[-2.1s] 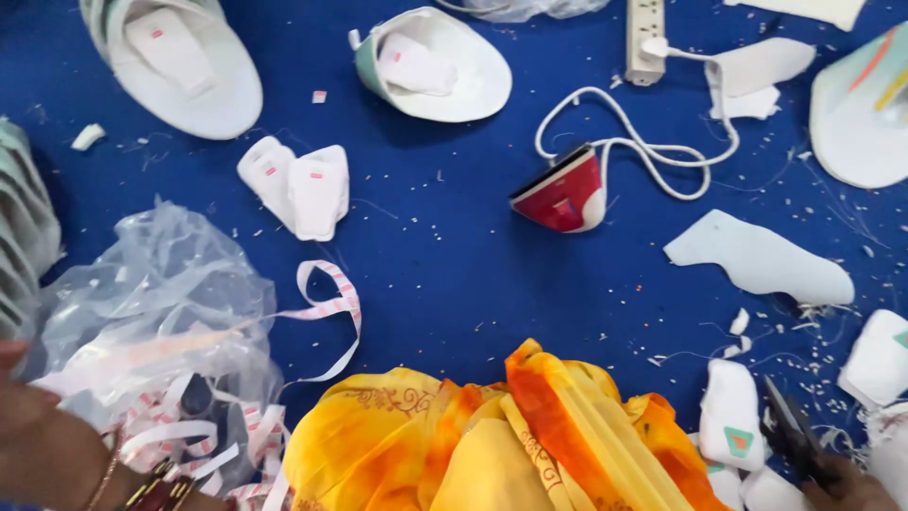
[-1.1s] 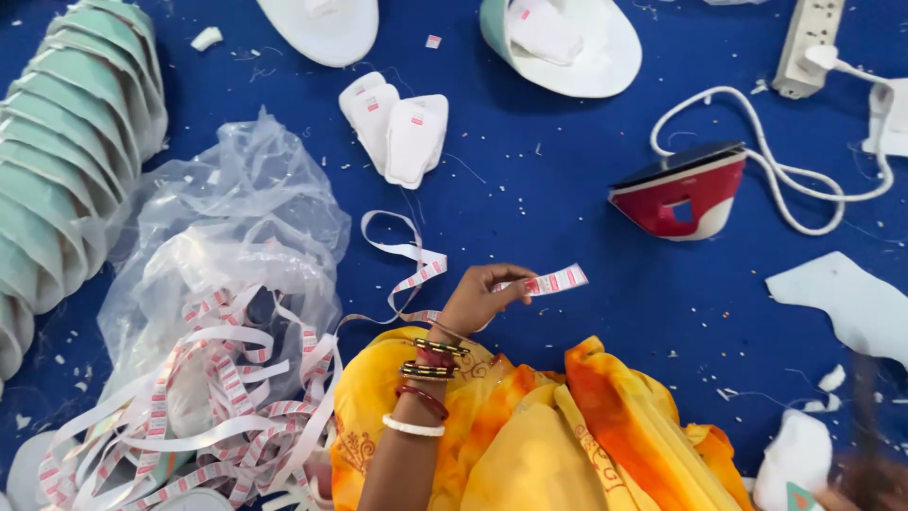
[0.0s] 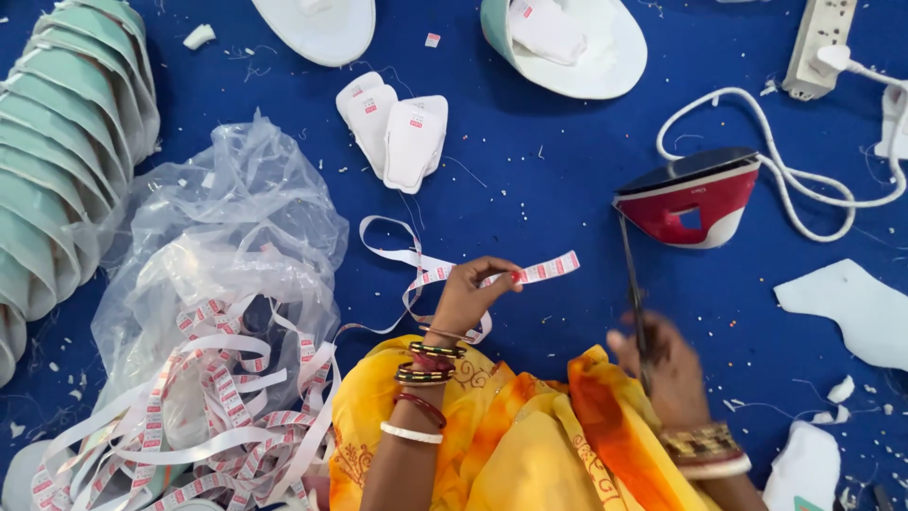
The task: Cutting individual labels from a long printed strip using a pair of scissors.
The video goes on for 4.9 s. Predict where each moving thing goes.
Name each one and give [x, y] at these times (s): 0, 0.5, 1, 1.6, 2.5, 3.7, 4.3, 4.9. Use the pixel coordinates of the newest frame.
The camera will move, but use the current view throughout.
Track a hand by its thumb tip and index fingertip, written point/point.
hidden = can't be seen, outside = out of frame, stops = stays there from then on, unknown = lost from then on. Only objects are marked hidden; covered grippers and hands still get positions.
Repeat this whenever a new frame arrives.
black-handled scissors: [636, 305] [598, 311] [597, 310] [594, 308] [577, 314] [583, 316] [586, 308] [561, 281]
white label strip with red print: [519, 277] [537, 282] [538, 279] [538, 279] [542, 280] [542, 288] [533, 283] [518, 278]
left hand: [512, 278]/[518, 271] [530, 283]/[535, 280] [532, 280]/[536, 277] [532, 280]/[536, 276] [537, 281]/[539, 278] [540, 289]/[545, 286] [532, 284]/[535, 279] [516, 276]/[516, 272]
right hand: [619, 339]/[638, 316] [593, 336]/[587, 344] [589, 335]/[584, 340] [584, 336]/[585, 340] [569, 340]/[567, 348] [576, 345]/[575, 349] [578, 340]/[580, 342] [596, 318]/[582, 277]

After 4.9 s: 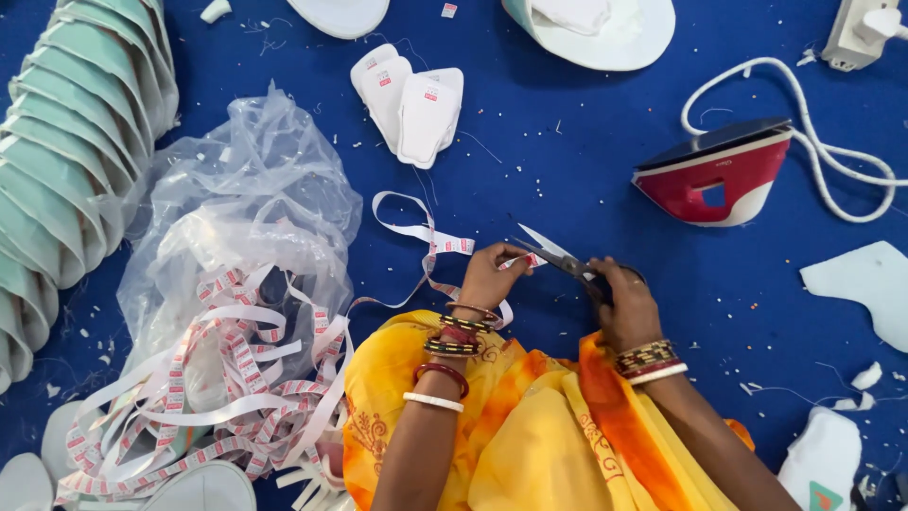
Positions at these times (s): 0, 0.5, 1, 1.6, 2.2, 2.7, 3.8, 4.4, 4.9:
black-handled scissors: [573, 265] [588, 257] [614, 236] [650, 284] [610, 290] [612, 292] [603, 294] stops
white label strip with red print: [528, 261] [525, 261] [544, 279] [543, 263] [546, 263] [548, 266] [554, 264] stops
left hand: [526, 260]/[527, 255] [524, 262]/[525, 257] [548, 281]/[552, 274] [541, 261]/[549, 255] [546, 261]/[552, 258] [546, 264]/[553, 260] [554, 263]/[559, 261] stops
right hand: [609, 303]/[596, 262] [601, 286]/[610, 264] [594, 281]/[609, 261] [629, 328]/[643, 312] [605, 317]/[603, 325] [605, 318]/[602, 322] [595, 316]/[593, 327] [591, 320]/[596, 327] [598, 329]/[598, 340]

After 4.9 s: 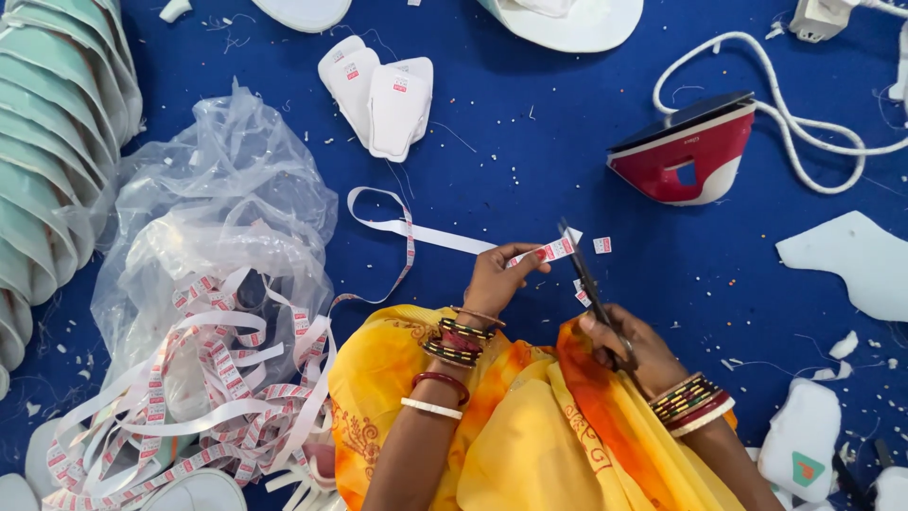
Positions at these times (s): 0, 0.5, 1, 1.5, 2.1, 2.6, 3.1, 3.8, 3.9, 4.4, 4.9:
black-handled scissors: [589, 288] [574, 288] [589, 277] [611, 289] [582, 273] [584, 276] [584, 278] [571, 279] [571, 279] [570, 278] [572, 287]
white label strip with red print: [541, 253] [543, 258] [556, 277] [512, 247] [527, 251] [528, 253] [529, 257] stops
left hand: [537, 255]/[544, 250] [545, 257]/[548, 254] [555, 275]/[564, 273] [505, 244]/[509, 239] [524, 250]/[527, 245] [523, 250]/[528, 246] [525, 254]/[528, 251] [527, 251]/[530, 248] stops
right hand: [584, 318]/[585, 329] [567, 314]/[569, 320] [576, 314]/[582, 305] [598, 327]/[598, 318] [574, 303]/[573, 306] [578, 305]/[574, 310] [573, 315]/[577, 315] [563, 307]/[566, 313] [563, 306]/[565, 311] [564, 308]/[564, 314] [563, 324]/[567, 319]

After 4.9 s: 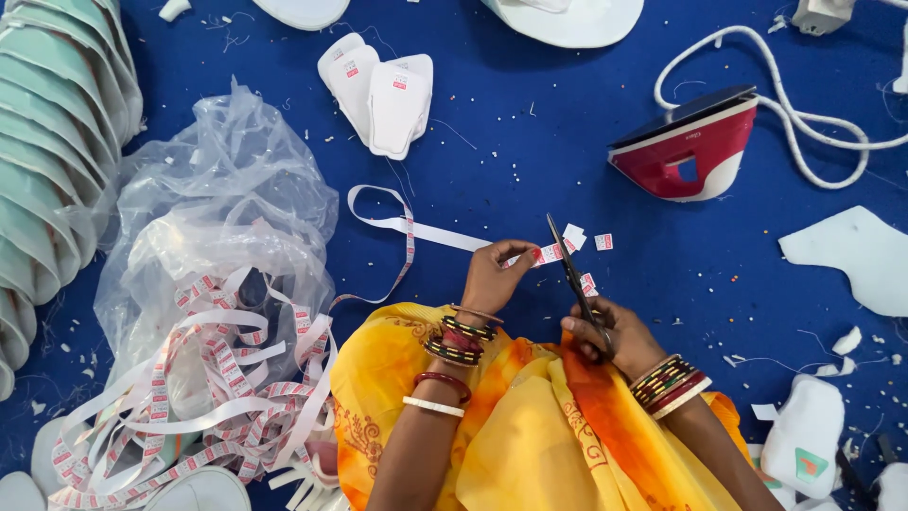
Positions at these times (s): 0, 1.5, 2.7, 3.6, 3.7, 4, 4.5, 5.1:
black-handled scissors: [575, 284] [579, 272] [570, 275] [624, 249] [622, 260] [579, 305] [584, 289] [581, 276]
white label strip with red print: [536, 255] [520, 247] [529, 250] [544, 281] [521, 256] [505, 233] [509, 238] [519, 251]
left hand: [534, 252]/[536, 249] [515, 247]/[518, 244] [524, 250]/[527, 245] [547, 283]/[545, 277] [520, 257]/[524, 249] [497, 235]/[504, 223] [503, 240]/[510, 232] [516, 250]/[520, 247]
right hand: [566, 321]/[570, 316] [574, 305]/[570, 305] [566, 304]/[564, 308] [609, 292]/[620, 268] [600, 302]/[616, 284] [582, 339]/[571, 335] [589, 324]/[578, 327] [576, 311]/[573, 312]

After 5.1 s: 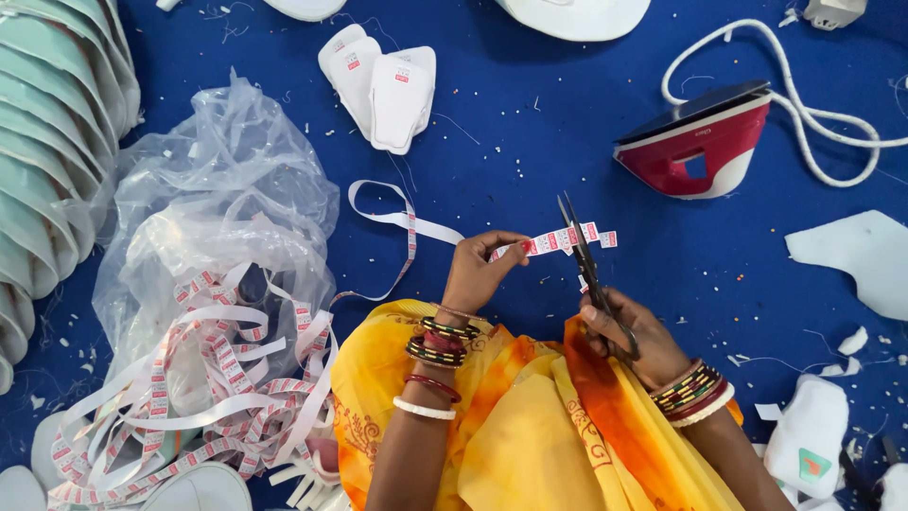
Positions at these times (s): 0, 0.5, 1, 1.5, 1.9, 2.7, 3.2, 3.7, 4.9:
black-handled scissors: [590, 273] [591, 275] [577, 271] [581, 277] [636, 248] [591, 271] [590, 271] [571, 275] [618, 248]
white label strip with red print: [528, 247] [533, 249] [537, 246] [539, 250] [556, 285] [520, 244] [527, 250] [524, 242] [509, 247]
left hand: [524, 246]/[528, 242] [528, 249]/[532, 245] [532, 246]/[537, 242] [534, 250]/[538, 246] [558, 285]/[560, 281] [518, 242]/[521, 237] [524, 246]/[525, 243] [520, 240]/[522, 236] [510, 251]/[512, 240]
right hand: [585, 308]/[581, 309] [582, 314]/[582, 311] [573, 304]/[572, 314] [572, 321]/[576, 316] [618, 294]/[627, 273] [591, 306]/[585, 307] [579, 312]/[581, 309] [569, 313]/[570, 321] [596, 290]/[611, 270]

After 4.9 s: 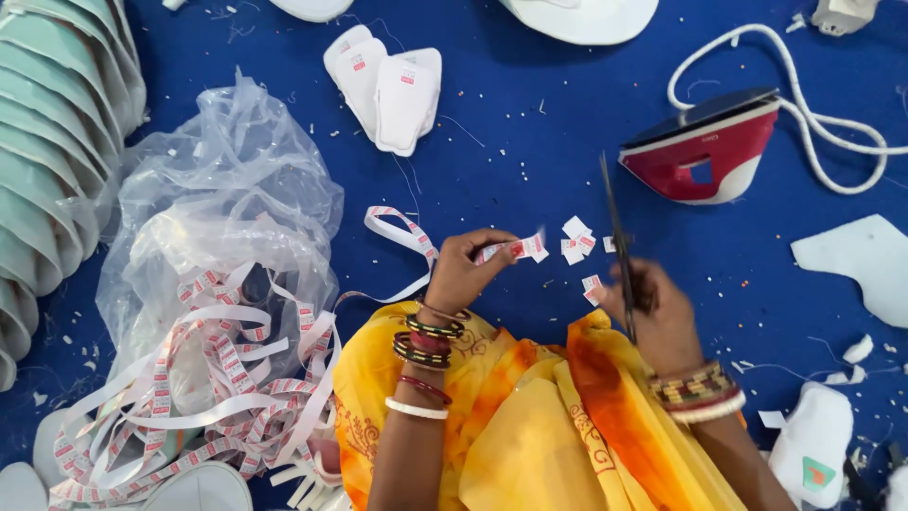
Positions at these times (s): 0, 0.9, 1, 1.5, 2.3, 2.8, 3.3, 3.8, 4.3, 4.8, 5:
black-handled scissors: [621, 253] [593, 272] [592, 271] [591, 271] [577, 283] [574, 272] [574, 273] [606, 246] [586, 307] [587, 268] [591, 268]
white label strip with red print: [514, 250] [534, 245] [537, 248] [535, 249] [530, 244] [538, 247] [538, 247] [555, 288] [514, 232] [534, 245] [538, 247]
left hand: [514, 253]/[516, 242] [529, 246]/[535, 235] [534, 248]/[539, 238] [533, 248]/[538, 239] [528, 242]/[532, 234] [533, 247]/[538, 238] [534, 248]/[540, 239] [559, 290]/[561, 284] [508, 235]/[512, 224] [529, 244]/[532, 239] [534, 247]/[537, 241]
right hand: [599, 294]/[614, 275] [591, 306]/[585, 311] [589, 305]/[582, 309] [588, 306]/[582, 309] [577, 320]/[574, 326] [568, 308]/[567, 308] [566, 314]/[566, 312] [590, 294]/[597, 273] [588, 340]/[580, 341] [585, 301]/[576, 306] [587, 300]/[578, 304]

